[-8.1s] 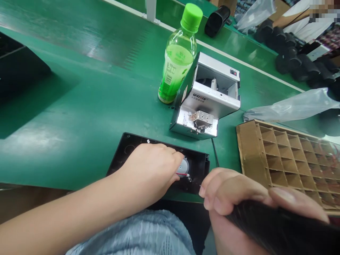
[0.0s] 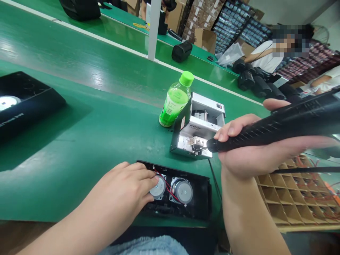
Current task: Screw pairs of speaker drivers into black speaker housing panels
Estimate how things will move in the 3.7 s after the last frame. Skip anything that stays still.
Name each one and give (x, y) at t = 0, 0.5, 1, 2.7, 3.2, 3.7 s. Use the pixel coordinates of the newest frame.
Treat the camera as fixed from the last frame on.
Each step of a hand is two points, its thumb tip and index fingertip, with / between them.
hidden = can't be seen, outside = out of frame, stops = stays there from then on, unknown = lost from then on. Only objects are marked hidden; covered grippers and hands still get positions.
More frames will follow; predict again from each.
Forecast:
black electric screwdriver: (282, 126) (279, 150) (248, 171) hidden hidden (228, 167)
left hand: (152, 187)/(158, 184) (151, 191)/(159, 184) (155, 182)/(159, 183) (151, 187)/(160, 182) (150, 192)/(161, 183) (149, 194)/(160, 183)
right hand: outside/(262, 99) outside/(280, 108) unknown

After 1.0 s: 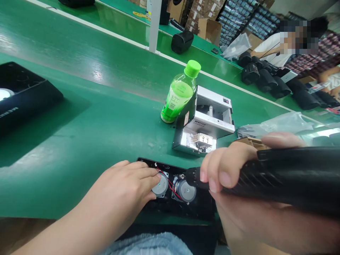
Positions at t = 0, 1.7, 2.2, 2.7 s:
black electric screwdriver: (276, 177) hidden hidden (247, 170)
left hand: (157, 181)/(161, 181) (152, 186)/(162, 181) (151, 191)/(163, 182) (150, 192)/(162, 181)

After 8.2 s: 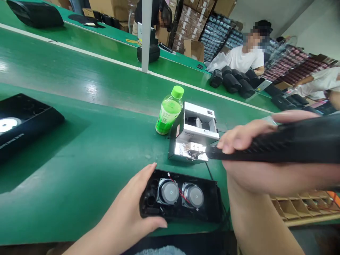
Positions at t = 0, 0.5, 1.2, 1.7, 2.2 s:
black electric screwdriver: (282, 142) (262, 148) (206, 168) (199, 165) (205, 168)
left hand: (160, 213)/(152, 165) (171, 221)/(158, 164) (177, 229)/(162, 165) (176, 230)/(162, 165) (177, 227)/(162, 164)

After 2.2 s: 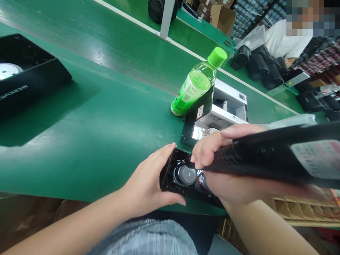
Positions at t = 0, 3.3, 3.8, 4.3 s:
black electric screwdriver: (271, 154) hidden outside outside
black speaker housing panel with drivers: (194, 180) (198, 181) (199, 181) (212, 185)
left hand: (186, 207)/(178, 145) (171, 179)/(169, 186) (169, 172)/(171, 183) (195, 149)/(192, 156)

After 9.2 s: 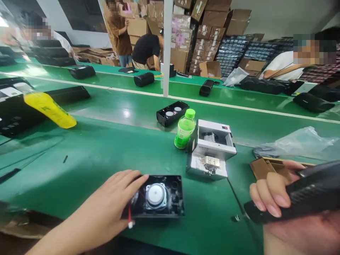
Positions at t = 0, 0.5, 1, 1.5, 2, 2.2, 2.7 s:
black electric screwdriver: (300, 195) (284, 181) (298, 176) (285, 175) (287, 175) (288, 174) (300, 175)
black speaker housing panel with drivers: (143, 197) (168, 205) stops
left hand: (123, 212)/(146, 178) (161, 203)/(169, 194) (171, 204)/(180, 198) (171, 204)/(182, 198) (167, 208)/(182, 199) (167, 207)/(183, 198) (167, 210)/(181, 194)
right hand: outside/(285, 166) outside/(269, 164) outside/(270, 163) (331, 183)/(266, 161) (338, 191)/(263, 160) (333, 189)/(260, 159) outside/(289, 144)

